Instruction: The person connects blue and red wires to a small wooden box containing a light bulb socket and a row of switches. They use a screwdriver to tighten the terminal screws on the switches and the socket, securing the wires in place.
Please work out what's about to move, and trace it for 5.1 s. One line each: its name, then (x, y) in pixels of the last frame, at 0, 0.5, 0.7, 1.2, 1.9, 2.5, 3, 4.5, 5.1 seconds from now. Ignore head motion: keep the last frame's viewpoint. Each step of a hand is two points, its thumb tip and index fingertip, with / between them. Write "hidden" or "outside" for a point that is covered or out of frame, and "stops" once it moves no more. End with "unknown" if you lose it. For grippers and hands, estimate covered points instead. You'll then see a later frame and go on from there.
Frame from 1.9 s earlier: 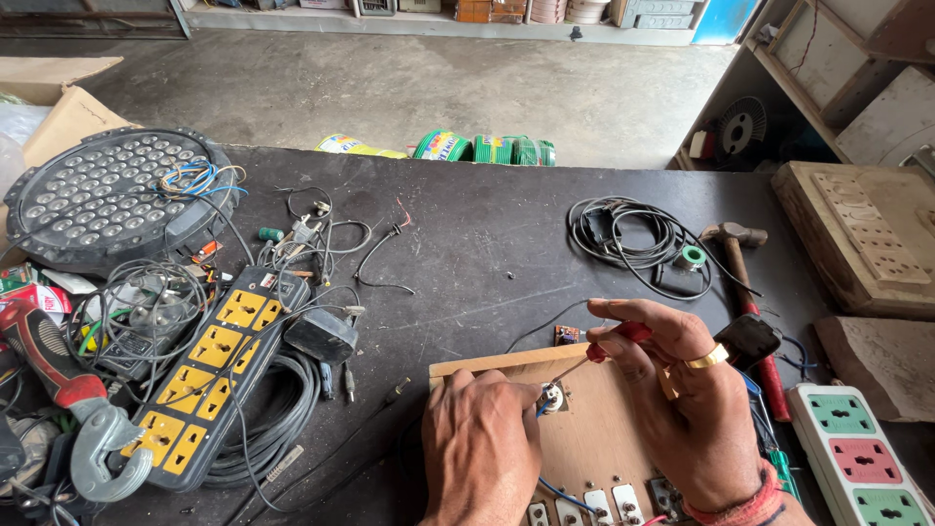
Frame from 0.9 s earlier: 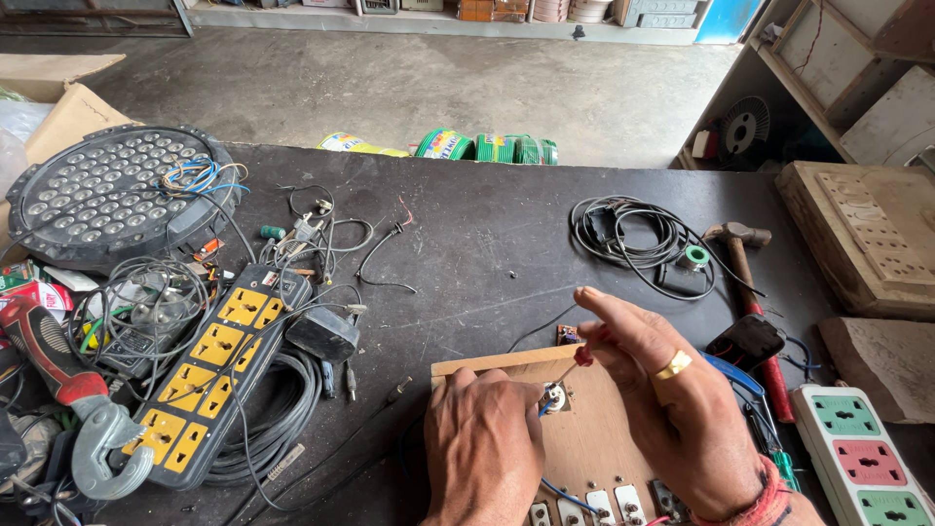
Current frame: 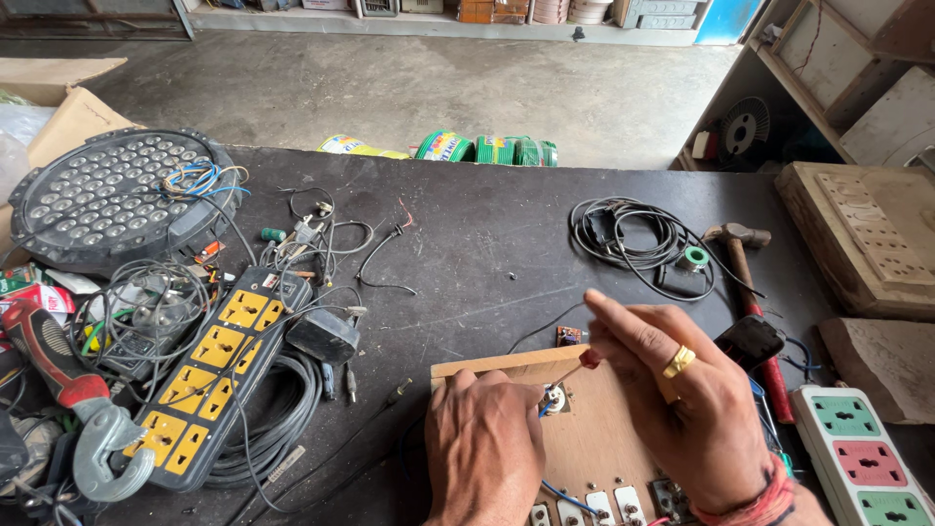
left hand: (528, 410)/(530, 386) (527, 405)/(531, 387) (525, 407)/(526, 396) (519, 397)/(525, 397) (526, 403)/(526, 416) (527, 408)/(530, 390) (540, 402)/(522, 373) (508, 383)/(495, 362) (467, 368)/(431, 316)
right hand: (602, 358)/(589, 291) (603, 356)/(590, 293) (614, 357)/(595, 291) (599, 354)/(584, 294) (591, 357)/(577, 299) (592, 352)/(592, 294) (581, 431)/(593, 420) (647, 388)/(684, 372) (704, 381)/(695, 374)

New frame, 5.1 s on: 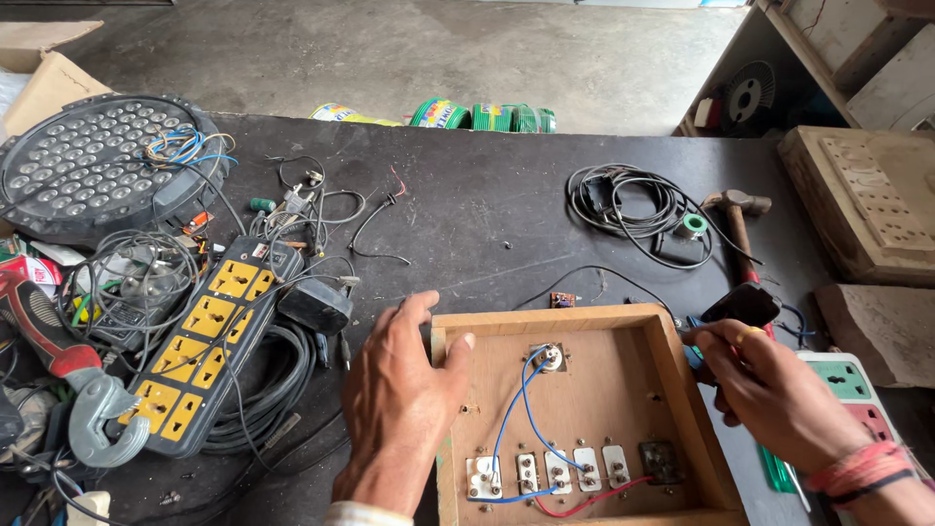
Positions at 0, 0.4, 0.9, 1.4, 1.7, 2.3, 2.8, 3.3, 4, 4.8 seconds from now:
blue switch lead wire: (519, 497) (519, 497) (582, 469) (583, 459) outside outside outside (553, 504) stops
left hand: (464, 338)/(428, 286) (515, 498)/(482, 459) (554, 445)/(528, 433) (574, 437)/(560, 409) (514, 376)/(503, 359) (494, 421)/(469, 373) (488, 471)/(470, 365) (483, 468)/(472, 372) (500, 468)/(479, 368) (480, 475)/(476, 371)
right hand: (703, 349)/(694, 343) (713, 356)/(723, 348) (593, 453)/(582, 435) (594, 475)/(582, 458) outside/(631, 523) outside outside/(571, 525) outside/(580, 520) (669, 454)/(661, 438) (666, 465)/(682, 456)

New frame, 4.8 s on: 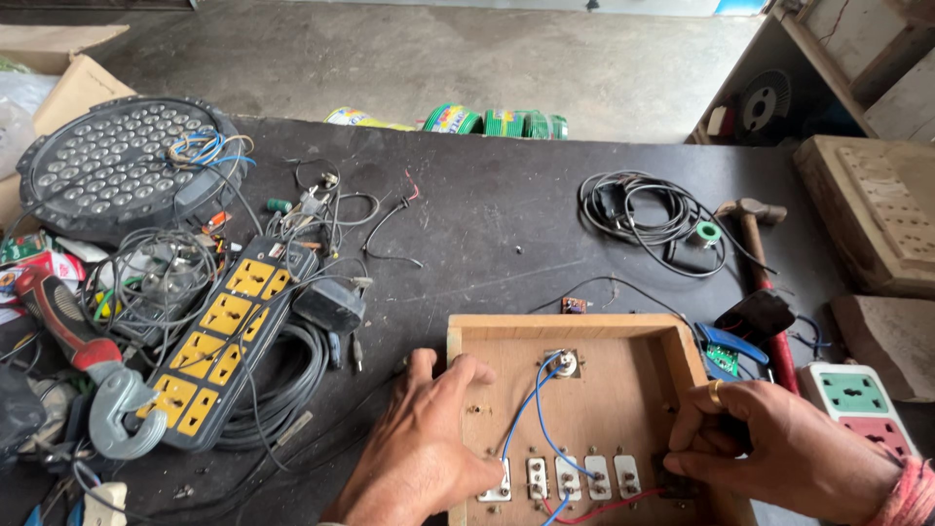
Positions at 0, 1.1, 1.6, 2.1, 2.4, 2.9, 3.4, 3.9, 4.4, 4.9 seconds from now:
loose blue wire piece: (815, 333) (815, 333) (815, 333) (815, 333) (815, 333) (808, 311) (806, 313) (606, 391) (561, 462) (537, 439)
left hand: (486, 476)/(483, 372) (487, 473)/(484, 368) (491, 449)/(478, 348) (499, 429)/(473, 358) (497, 429)/(470, 358) (496, 427)/(471, 356) (493, 424)/(462, 355) (513, 373)/(510, 347) (565, 429)/(561, 411) (529, 411)/(522, 415)
right hand: (671, 471)/(688, 462) (654, 394)/(642, 372) (688, 358)/(701, 335) (916, 339)/(929, 338) (870, 361)/(866, 345) (807, 335)/(828, 326) (799, 332)/(821, 321) (608, 420)/(606, 399) (579, 449)/(581, 420) (612, 430)/(604, 417)

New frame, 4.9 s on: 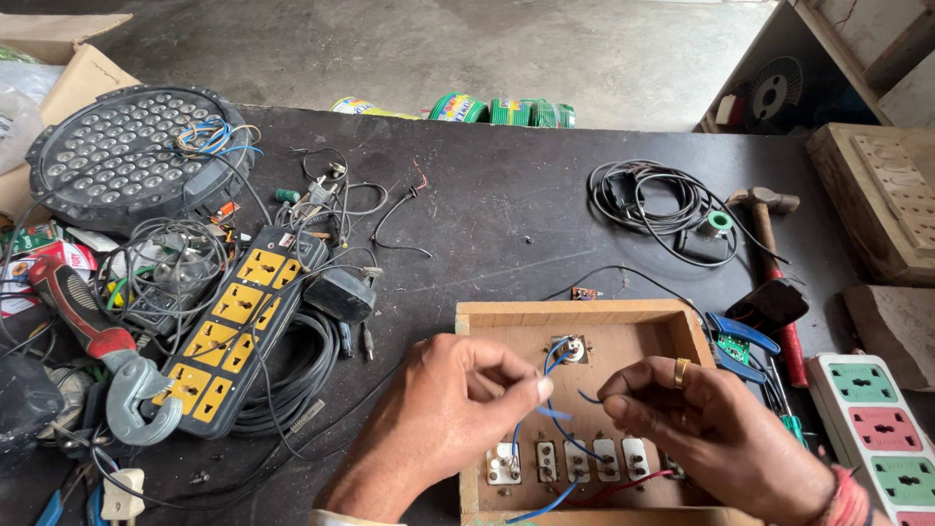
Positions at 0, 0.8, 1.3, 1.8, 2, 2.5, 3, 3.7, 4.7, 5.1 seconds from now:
loose blue wire piece: (552, 413) (541, 445) (557, 448) (556, 443) (560, 442) (572, 421) (567, 416) (590, 395) (571, 392) (574, 384)
short blue wire scrap: (589, 397) hidden hidden (703, 360) (676, 385) stops
left hand: (541, 391)/(533, 395) (541, 412)/(536, 404) (539, 424)/(538, 422) (537, 420)/(533, 413) (536, 420)/(535, 412) (539, 401)/(538, 397) (538, 392)/(536, 386) (583, 419)/(577, 407) (565, 405)/(563, 390) (561, 400)/(561, 386)
right hand: (621, 412)/(613, 399) (725, 360)/(710, 342) (773, 370)/(773, 360) (729, 372)/(717, 360) (720, 381)/(722, 366) (652, 468)/(620, 410) (622, 437)/(614, 433) (620, 412)/(609, 388) (752, 319)/(743, 315) (728, 353)/(712, 324)

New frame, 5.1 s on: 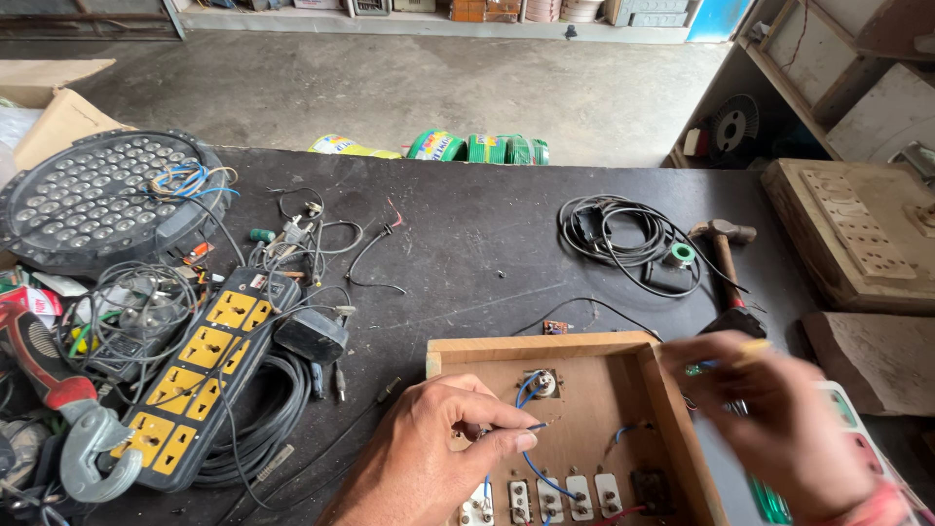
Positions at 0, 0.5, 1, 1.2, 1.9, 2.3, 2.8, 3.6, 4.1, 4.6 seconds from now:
loose blue wire piece: (532, 428) (544, 437) (545, 442) (554, 444) (546, 441) (555, 444) (546, 442) (549, 436) (543, 435) (555, 411)
left hand: (523, 442)/(525, 426) (533, 449)/(532, 433) (541, 456)/(543, 440) (543, 465)/(542, 450) (537, 457)/(539, 438) (542, 461)/(541, 448) (539, 458)/(539, 445) (532, 456)/(534, 438) (535, 456)/(531, 435) (533, 427)/(531, 412)
right hand: (688, 387)/(672, 358) (578, 439)/(582, 461) (596, 424)/(586, 422) (574, 443)/(571, 444) (608, 418)/(593, 418) (583, 436)/(575, 440) (599, 433)/(576, 421) (596, 434)/(584, 421) (594, 425)/(585, 408) (637, 395)/(621, 376)

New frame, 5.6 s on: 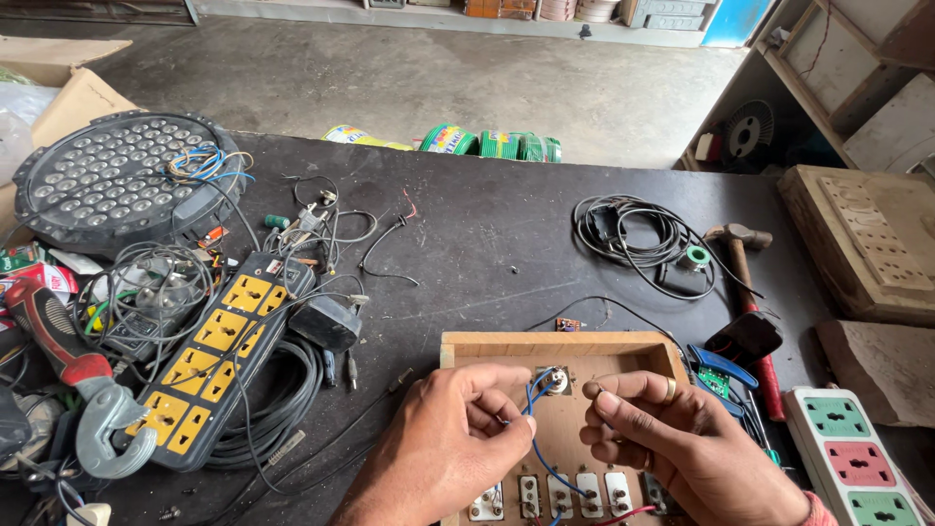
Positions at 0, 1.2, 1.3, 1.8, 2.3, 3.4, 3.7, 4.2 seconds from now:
loose blue wire piece: (530, 400) (530, 406) (529, 407) (528, 407) (531, 407) (551, 423) (551, 420) (564, 406)
left hand: (526, 424)/(524, 383) (521, 429)/(527, 394) (517, 429)/(525, 395) (523, 426)/(528, 391) (519, 430)/(527, 398) (534, 452)/(553, 411) (531, 447)/(556, 407) (560, 419)/(563, 398)
right hand: (619, 403)/(598, 406) (550, 492)/(539, 475) (549, 497)/(543, 479) (563, 464)/(547, 451) (580, 436)/(570, 432) (583, 426)/(576, 415) (582, 424)/(577, 416) (589, 423)/(580, 413)

